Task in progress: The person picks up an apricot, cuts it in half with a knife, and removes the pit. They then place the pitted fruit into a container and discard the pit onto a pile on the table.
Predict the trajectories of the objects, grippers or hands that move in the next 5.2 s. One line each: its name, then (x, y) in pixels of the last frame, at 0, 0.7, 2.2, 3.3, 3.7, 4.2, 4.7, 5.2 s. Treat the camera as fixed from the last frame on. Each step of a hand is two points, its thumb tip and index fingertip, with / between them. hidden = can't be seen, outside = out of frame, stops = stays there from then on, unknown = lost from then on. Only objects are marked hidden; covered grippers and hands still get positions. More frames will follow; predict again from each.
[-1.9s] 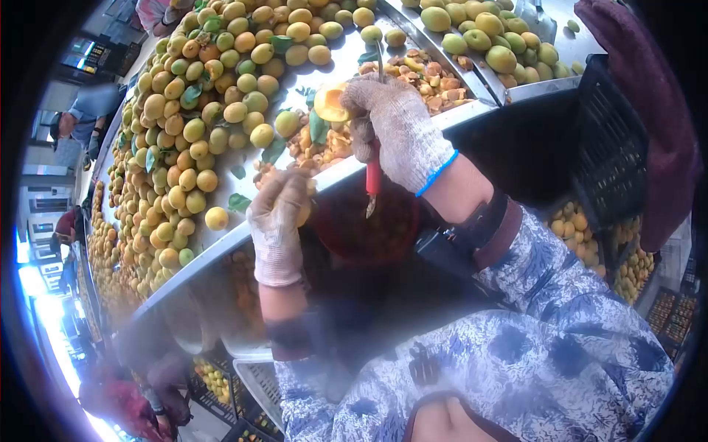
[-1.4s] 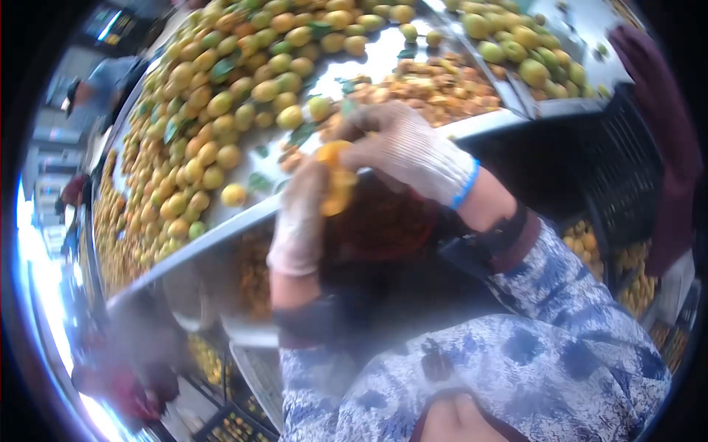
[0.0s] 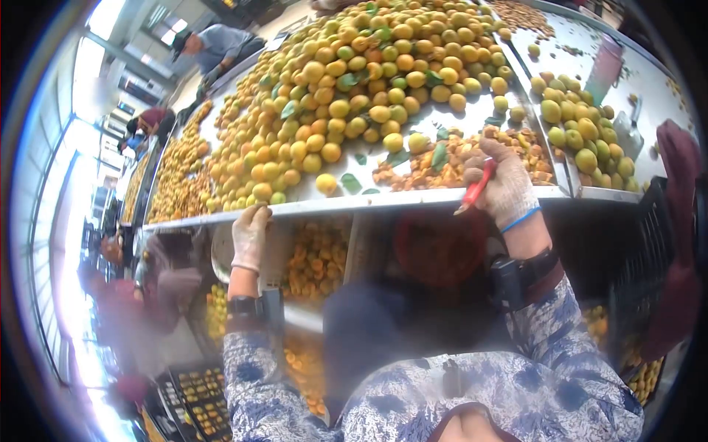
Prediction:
red-handled knife: (480, 182) (426, 153) (414, 160) (409, 177) (406, 174) (405, 161) (404, 188) (398, 197)
yellow apricot: (326, 183) (359, 159) (399, 183) (385, 170) (386, 169) (389, 166) (378, 168) (382, 176)
left hand: (265, 208)/(267, 203) (342, 150)/(361, 154) (377, 160)/(404, 166) (352, 159)/(393, 157) (353, 163)/(389, 157) (404, 164)/(387, 151) (378, 160)/(382, 155) (367, 162)/(385, 160)
right hand: (483, 137)/(485, 149) (431, 164)/(420, 161) (416, 190)/(425, 158) (409, 198)/(428, 164) (408, 198)/(425, 169) (411, 194)/(423, 159) (400, 205)/(408, 166) (398, 207)/(404, 163)

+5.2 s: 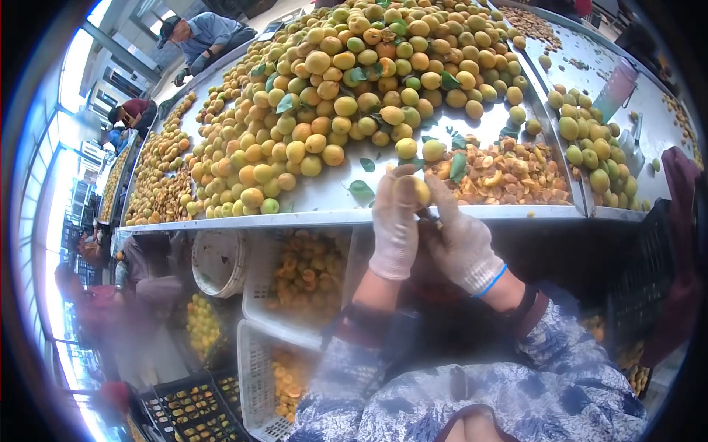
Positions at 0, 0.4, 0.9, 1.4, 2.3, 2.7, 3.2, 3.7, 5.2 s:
red-handled knife: (427, 215) (442, 206) (440, 210) (441, 217) (433, 202) (435, 201) (450, 189) (512, 201) (569, 180)
yellow apricot: (418, 193) (439, 204) (443, 207) (446, 214) (448, 199) (451, 204) (444, 196) (428, 206) (470, 241)
left hand: (405, 177)/(414, 173) (463, 209)/(440, 191) (457, 207)/(443, 195) (475, 230)/(451, 205) (469, 205)/(440, 176) (465, 208)/(446, 183) (442, 197)/(423, 169) (409, 175)/(434, 174) (464, 191)/(473, 222)
right hand: (426, 226)/(437, 177) (443, 218)/(447, 198) (447, 222)/(445, 201) (449, 224)/(446, 203) (448, 221)/(447, 206) (453, 219)/(452, 211) (434, 203)/(428, 205) (506, 163)/(500, 179) (556, 158)/(539, 165)

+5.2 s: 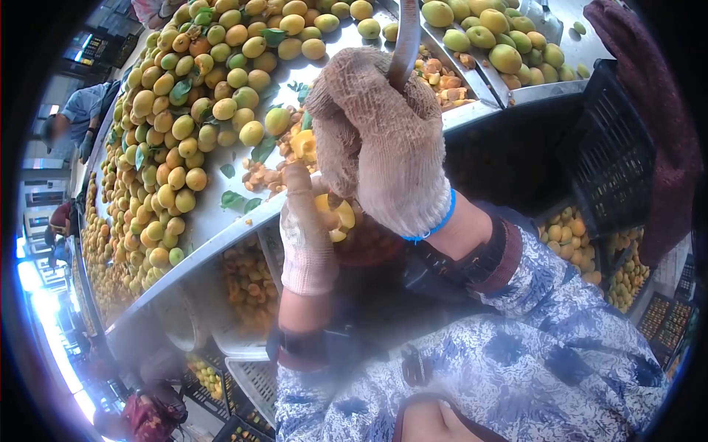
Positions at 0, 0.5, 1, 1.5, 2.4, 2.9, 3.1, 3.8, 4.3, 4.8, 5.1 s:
red-handled knife: (398, 77) (354, 101) (350, 144) (343, 166) (293, 202) (368, 63) (381, 58) (376, 153) (393, 140) (374, 129) (369, 59)
yellow apricot: (333, 215) (348, 236) (346, 241) (328, 237) (269, 218) (312, 141) (308, 147) (170, 287) (264, 400) hidden hidden
left hand: (286, 166)/(335, 187) (307, 169)/(326, 165) (306, 177)/(345, 200) (285, 175)/(338, 191) (226, 183)/(267, 171) (316, 147)/(303, 123) (312, 154)/(302, 134) (170, 286)/(164, 289) (252, 403)/(249, 398) (191, 350)/(188, 339) (212, 170)/(204, 150)
right hand: (348, 57)/(322, 89) (278, 142)/(281, 148) (343, 58)/(326, 105) (363, 64)/(350, 91) (273, 211)/(270, 192) (352, 83)/(367, 46) (365, 79)/(377, 47) (343, 91)/(344, 76) (348, 99)/(348, 84) (349, 69)/(342, 72) (351, 81)/(352, 71)

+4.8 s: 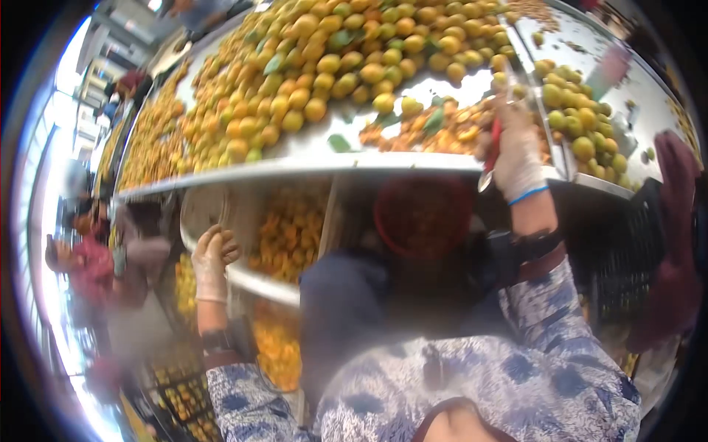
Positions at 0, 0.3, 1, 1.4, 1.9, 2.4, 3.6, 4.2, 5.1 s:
red-handled knife: (494, 138) (508, 98) (477, 97) (440, 112) (410, 126) (405, 139) (399, 139) (397, 132) (397, 155)
yellow-green apricot: (384, 104) (384, 104) (357, 115) (408, 134) (394, 136) (387, 142) (379, 125) (386, 118) (412, 141)
left hand: (218, 233)/(219, 226) (360, 103)/(358, 87) (359, 103)/(361, 108) (393, 118)/(416, 123) (380, 111)/(399, 123) (376, 114)/(393, 132) (358, 105)/(387, 107) (392, 116)/(391, 114) (434, 152)/(418, 137)
right hand: (500, 96)/(491, 96) (495, 104)/(493, 100) (471, 114)/(468, 101) (439, 138)/(448, 104) (406, 146)/(419, 109) (396, 170)/(395, 170) (390, 151)/(405, 131) (396, 150)/(415, 123) (406, 164)/(412, 147)

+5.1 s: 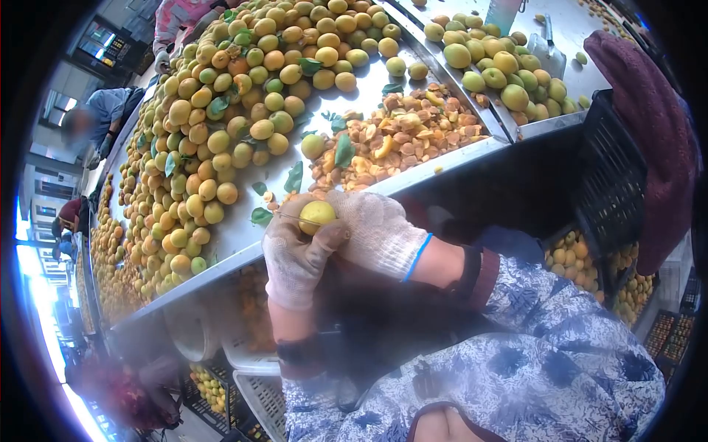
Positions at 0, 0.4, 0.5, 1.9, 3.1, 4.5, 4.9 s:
red-handled knife: (315, 224) (308, 226) (308, 225) (318, 196) (424, 141) (315, 257) (386, 130)
yellow-green apricot: (317, 218) (315, 226) (315, 226) (320, 199) (364, 235) hidden (309, 216)
left hand: (345, 225)/(325, 201) (340, 234)/(317, 206) (335, 233)/(316, 205) (326, 205)/(311, 184) (333, 193)/(370, 214) (277, 201)/(311, 211) (300, 188)/(308, 181)
right hand: (329, 230)/(327, 205) (326, 239)/(313, 222) (328, 243)/(316, 230) (321, 217)/(318, 217) (371, 142)/(362, 153) (329, 251)/(322, 237) (372, 141)/(376, 128)

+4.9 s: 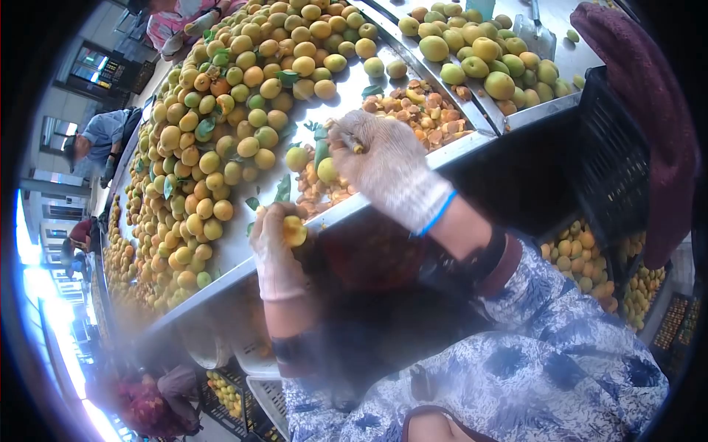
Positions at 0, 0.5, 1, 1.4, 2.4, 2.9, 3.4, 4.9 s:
red-handled knife: (352, 141) (380, 119) (401, 150) (389, 120) (331, 127) (287, 191) (287, 219) (286, 219)
yellow-green apricot: (292, 231) (317, 172) (233, 338) hidden hidden hidden hidden hidden
greenish apricot: (297, 158) (297, 158) (297, 158) (297, 158) (280, 178) (289, 213) (280, 236) (270, 217)
left hand: (280, 205)/(289, 196) (321, 181)/(311, 164) (236, 333)/(225, 325) (200, 302)/(199, 295) (289, 180)/(281, 162) (262, 206)/(292, 195) (256, 229)/(278, 220) (259, 221)/(279, 200)
right hand: (338, 155)/(342, 141) (371, 128)/(376, 110) (362, 127)/(371, 101) (361, 106)/(366, 83) (342, 151)/(339, 131) (312, 214)/(298, 168) (301, 242)/(298, 212) (293, 242)/(309, 226)

